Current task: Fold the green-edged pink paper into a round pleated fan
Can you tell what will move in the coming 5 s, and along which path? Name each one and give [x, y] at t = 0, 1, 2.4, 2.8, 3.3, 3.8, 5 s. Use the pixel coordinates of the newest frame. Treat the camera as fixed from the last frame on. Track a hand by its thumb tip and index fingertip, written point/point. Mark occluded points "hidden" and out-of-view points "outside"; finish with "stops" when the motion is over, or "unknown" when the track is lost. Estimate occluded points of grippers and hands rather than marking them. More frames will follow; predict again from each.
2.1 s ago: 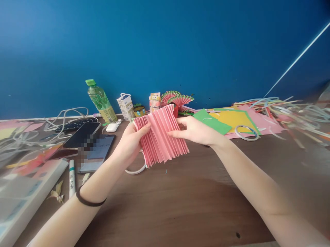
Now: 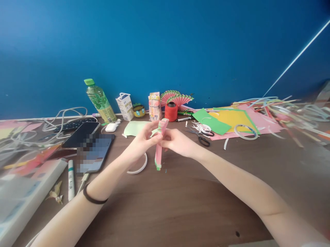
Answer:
green-edged pink pleated paper: [160, 145] [162, 138] [168, 135] [168, 134] [161, 146] [159, 145] [168, 136]
left hand: [163, 135]/[163, 124] [165, 139]/[167, 145] [170, 149]/[172, 149] [169, 153]/[171, 149] [167, 143]/[168, 146] [164, 141]/[165, 145] [169, 150]/[168, 152]
right hand: [157, 143]/[155, 144] [162, 132]/[161, 127] [169, 118]/[172, 118] [171, 117]/[175, 119] [159, 129]/[164, 128] [157, 139]/[160, 138] [169, 117]/[178, 124]

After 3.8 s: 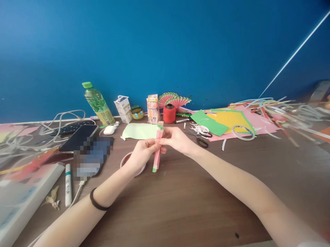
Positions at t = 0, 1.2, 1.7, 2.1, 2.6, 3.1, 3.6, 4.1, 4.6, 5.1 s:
green-edged pink pleated paper: [158, 148] [167, 138] [165, 138] [161, 139] [163, 138] [161, 132] [158, 134] [158, 136] [158, 138] [158, 145]
left hand: [162, 143]/[164, 147] [168, 152]/[167, 154] [166, 150]/[172, 148] [164, 143]/[164, 142] [160, 141]/[161, 140] [157, 140]/[155, 140] [152, 139]/[152, 137] [151, 142]/[152, 139] [157, 140]/[156, 141] [158, 135]/[156, 132]
right hand: [155, 142]/[159, 140] [167, 119]/[176, 126] [166, 125]/[168, 121] [166, 127]/[167, 122] [170, 125]/[170, 121] [172, 127]/[171, 121] [168, 134]/[163, 127] [165, 135]/[162, 128] [166, 134]/[161, 125] [160, 138]/[163, 136]

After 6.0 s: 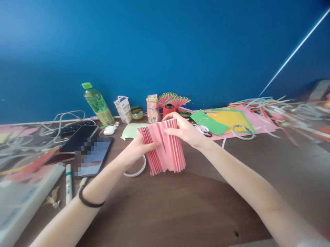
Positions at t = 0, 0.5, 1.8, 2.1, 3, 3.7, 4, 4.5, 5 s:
green-edged pink pleated paper: [163, 147] [157, 140] [158, 137] [159, 138] [154, 134] [155, 133] [153, 134] [153, 141] [155, 137]
left hand: [163, 143]/[163, 135] [155, 136]/[152, 127] [159, 142]/[161, 134] [162, 145]/[162, 135] [155, 138]/[155, 137] [153, 140]/[154, 135] [156, 144]/[158, 137] [161, 147]/[163, 149] [158, 145]/[162, 141]
right hand: [165, 131]/[165, 122] [159, 140]/[156, 130] [161, 142]/[157, 127] [162, 142]/[156, 126] [160, 139]/[157, 137] [159, 139]/[154, 137] [160, 142]/[152, 139] [148, 153]/[143, 139] [147, 147]/[150, 141]

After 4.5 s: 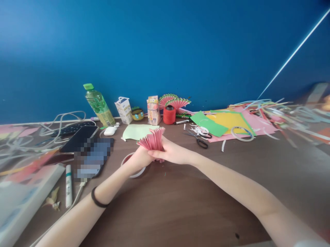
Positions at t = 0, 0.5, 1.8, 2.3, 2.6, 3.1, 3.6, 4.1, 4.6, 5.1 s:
green-edged pink pleated paper: [154, 142] [156, 137] [171, 150] stops
left hand: [162, 148]/[164, 150] [159, 146]/[163, 142] [185, 173]/[175, 138] [191, 166]/[188, 150] [190, 164]/[187, 149] [189, 163]/[187, 152] [189, 163]/[186, 154] unknown
right hand: [149, 154]/[144, 140] [148, 148]/[151, 142] [166, 108]/[170, 105] [167, 109]/[164, 106] [171, 109]/[169, 106] [165, 118]/[164, 119] [166, 117]/[164, 119] [168, 117]/[168, 119] [167, 120]/[165, 122] [170, 116]/[173, 116]

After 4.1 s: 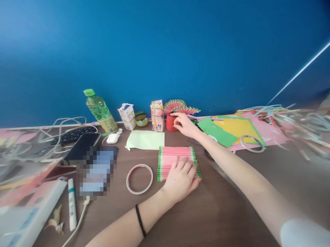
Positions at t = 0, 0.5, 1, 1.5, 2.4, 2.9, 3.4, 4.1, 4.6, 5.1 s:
right hand: [175, 125]/[176, 128] [173, 127]/[172, 130] [178, 126]/[182, 126] [180, 120]/[183, 119] [184, 127]/[183, 125] [185, 126]/[184, 124] [186, 124]/[186, 124] [171, 128]/[173, 114] [180, 123]/[168, 114] [174, 112]/[173, 121]

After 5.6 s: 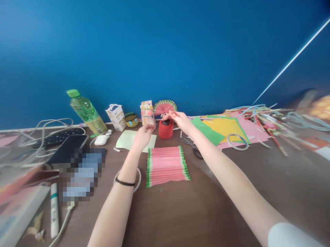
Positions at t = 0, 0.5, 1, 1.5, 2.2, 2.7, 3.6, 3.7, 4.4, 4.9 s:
red thread spool: [166, 129] [166, 128] [164, 128] [165, 130] [168, 129] [169, 125] [168, 120] [168, 123] [171, 123] [171, 123]
left hand: [151, 131]/[155, 129] [160, 139]/[159, 136] [152, 131]/[151, 134] [147, 129]/[144, 130] [136, 127]/[134, 127] [129, 118]/[129, 117] [169, 129]/[173, 129] [175, 155]/[178, 153] [178, 180]/[178, 176] [179, 142]/[181, 140]
right hand: [170, 110]/[164, 121] [173, 113]/[163, 120] [167, 117]/[159, 119] [175, 133]/[162, 123] [169, 131]/[169, 123] [172, 127]/[168, 119] [171, 125]/[166, 117] [179, 124]/[173, 119] [180, 142]/[178, 148] [179, 159]/[175, 164]

